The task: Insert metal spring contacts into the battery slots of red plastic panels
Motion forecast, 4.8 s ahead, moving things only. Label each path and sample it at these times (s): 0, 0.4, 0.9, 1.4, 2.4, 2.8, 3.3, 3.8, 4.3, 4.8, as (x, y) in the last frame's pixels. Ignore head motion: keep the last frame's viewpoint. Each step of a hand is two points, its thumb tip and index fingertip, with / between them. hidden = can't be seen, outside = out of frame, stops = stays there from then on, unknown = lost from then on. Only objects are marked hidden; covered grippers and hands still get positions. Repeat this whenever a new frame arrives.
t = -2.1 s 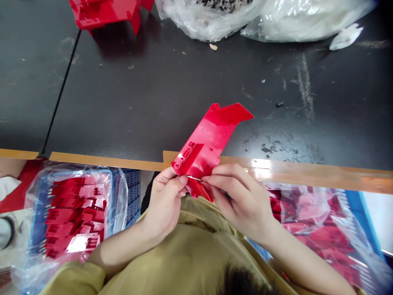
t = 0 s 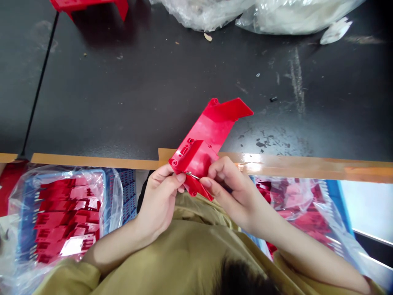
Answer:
red plastic panel: (205, 143) (198, 144) (199, 144) (198, 136) (201, 136) (200, 134) (199, 131) (198, 130) (199, 129) (207, 130)
small screwdriver: (203, 180) (207, 180) (212, 181) (207, 173) (206, 172) (208, 171) (208, 169) (207, 169) (208, 167) (235, 152)
left hand: (190, 172)/(188, 171) (187, 173)/(184, 174) (188, 173)/(182, 178) (188, 167)/(184, 173) (191, 167)/(188, 177) (190, 166)/(187, 174) (191, 167)/(188, 174) (191, 166)/(187, 175) (192, 164)/(187, 170) (195, 167)/(195, 170)
right hand: (201, 180)/(211, 184) (206, 178)/(213, 183) (212, 180)/(218, 187) (206, 170)/(211, 178) (205, 171)/(211, 180) (206, 172)/(215, 179) (205, 169)/(215, 178) (203, 167)/(214, 176) (206, 167)/(214, 174) (203, 165)/(211, 168)

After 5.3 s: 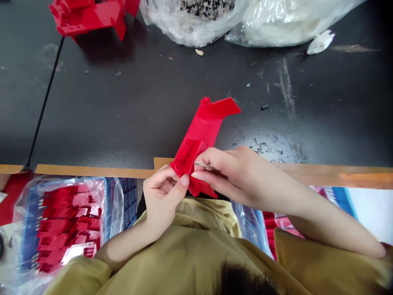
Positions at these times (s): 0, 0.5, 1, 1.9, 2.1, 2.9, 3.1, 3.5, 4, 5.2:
red plastic panel: (199, 143) (195, 142) (192, 146) (194, 149) (194, 152) (197, 149) (194, 149) (196, 147) (197, 146) (197, 139)
small screwdriver: (212, 169) (208, 166) (233, 168) (203, 187) (212, 178) (204, 187) (202, 189) (202, 187) (201, 185) (195, 163)
left hand: (188, 176)/(187, 176) (185, 173)/(180, 175) (175, 172)/(176, 168) (183, 180)/(181, 182) (185, 185)/(184, 180) (188, 179)/(185, 178) (185, 180)/(186, 179) (182, 180)/(183, 178) (181, 177)/(184, 174) (188, 173)/(185, 167)
right hand: (194, 174)/(209, 179) (189, 174)/(203, 178) (224, 168)/(200, 165) (202, 187)/(208, 191) (210, 184)/(214, 187) (202, 185)/(210, 191) (201, 186)/(211, 193) (200, 185)/(209, 193) (198, 183)/(208, 194) (189, 174)/(197, 177)

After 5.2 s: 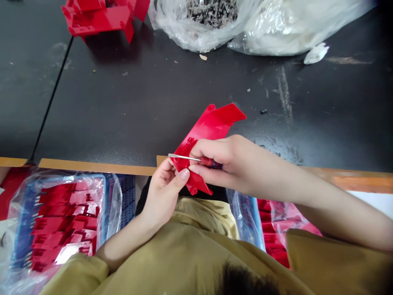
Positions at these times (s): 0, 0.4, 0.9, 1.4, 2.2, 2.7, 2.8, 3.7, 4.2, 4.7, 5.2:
small screwdriver: (198, 160) (199, 156) (215, 172) (209, 174) (206, 171) (207, 166) (207, 168) stops
left hand: (192, 169)/(188, 164) (190, 169)/(191, 162) (193, 168)/(192, 162) (192, 167)/(191, 161) (190, 167)/(191, 159) stops
right hand: (192, 170)/(200, 173) (191, 168)/(202, 172) (217, 178)/(217, 176) (210, 176)/(211, 178) (204, 169)/(209, 175) (206, 166)/(209, 174) (206, 166)/(210, 176) (207, 168)/(211, 176) (206, 166)/(211, 176) (207, 166)/(211, 177) (204, 165)/(212, 177)

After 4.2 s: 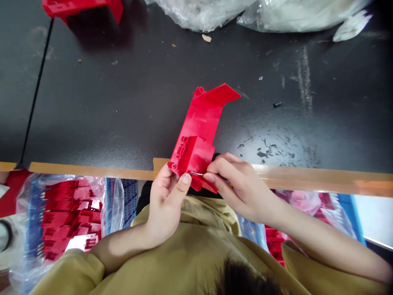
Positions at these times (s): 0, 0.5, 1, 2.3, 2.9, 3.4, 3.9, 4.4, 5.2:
red plastic panel: (198, 135) (198, 135) (197, 135) (185, 135) (185, 138) (190, 139) (191, 141) (204, 142) (200, 135)
small screwdriver: (206, 175) (206, 175) (205, 175) hidden (206, 175) (205, 176) (208, 174) (221, 171) (221, 165)
left hand: (188, 173)/(189, 163) (188, 172)/(189, 164) (188, 173)/(190, 161) (180, 171)/(179, 162) (182, 174)/(181, 165) (190, 180)/(188, 175) (187, 173)/(189, 176) (194, 176)/(189, 166) (187, 165)/(179, 158)
right hand: (208, 173)/(213, 185) (209, 173)/(213, 186) (205, 173)/(214, 186) (364, 162)/(287, 159) (206, 176)/(208, 182) (205, 175)/(210, 179) (208, 175)/(215, 178) (221, 175)/(226, 176) (219, 166)/(222, 169)

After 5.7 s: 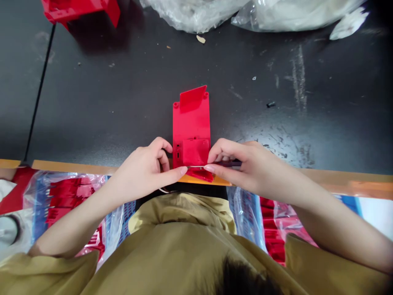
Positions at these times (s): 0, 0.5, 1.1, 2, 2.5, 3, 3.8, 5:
red plastic panel: (192, 134) (192, 135) (189, 146) (189, 145) stops
small screwdriver: (208, 166) (211, 160) (216, 185) (209, 184) (208, 183) stops
left hand: (187, 168)/(172, 157) (194, 173)/(181, 169) (194, 191)/(191, 167) (193, 193)/(190, 167) (193, 186)/(191, 164) (194, 186)/(191, 166) (195, 187)/(191, 166) (187, 184)/(193, 163)
right hand: (206, 167)/(212, 167) (210, 162)/(211, 160) (216, 186)/(218, 189) (207, 184)/(211, 188) (206, 181)/(211, 187) (206, 179)/(210, 187) (206, 180)/(209, 185) (209, 181)/(212, 186)

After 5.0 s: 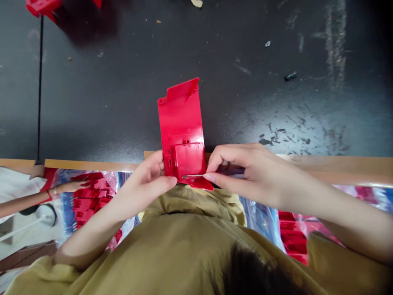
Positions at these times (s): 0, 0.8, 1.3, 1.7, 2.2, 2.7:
red plastic panel: (182, 134) (183, 134) (189, 141) (187, 141) stops
left hand: (184, 179)/(190, 156) (192, 189)/(189, 158) (178, 174)/(184, 160) (184, 185)/(183, 159) (185, 180)/(181, 159) (186, 179)/(182, 157)
right hand: (208, 175)/(212, 180) (203, 171)/(208, 179) (203, 177)/(209, 179) (203, 179)/(204, 184) (200, 177)/(206, 182) (200, 175)/(206, 180)

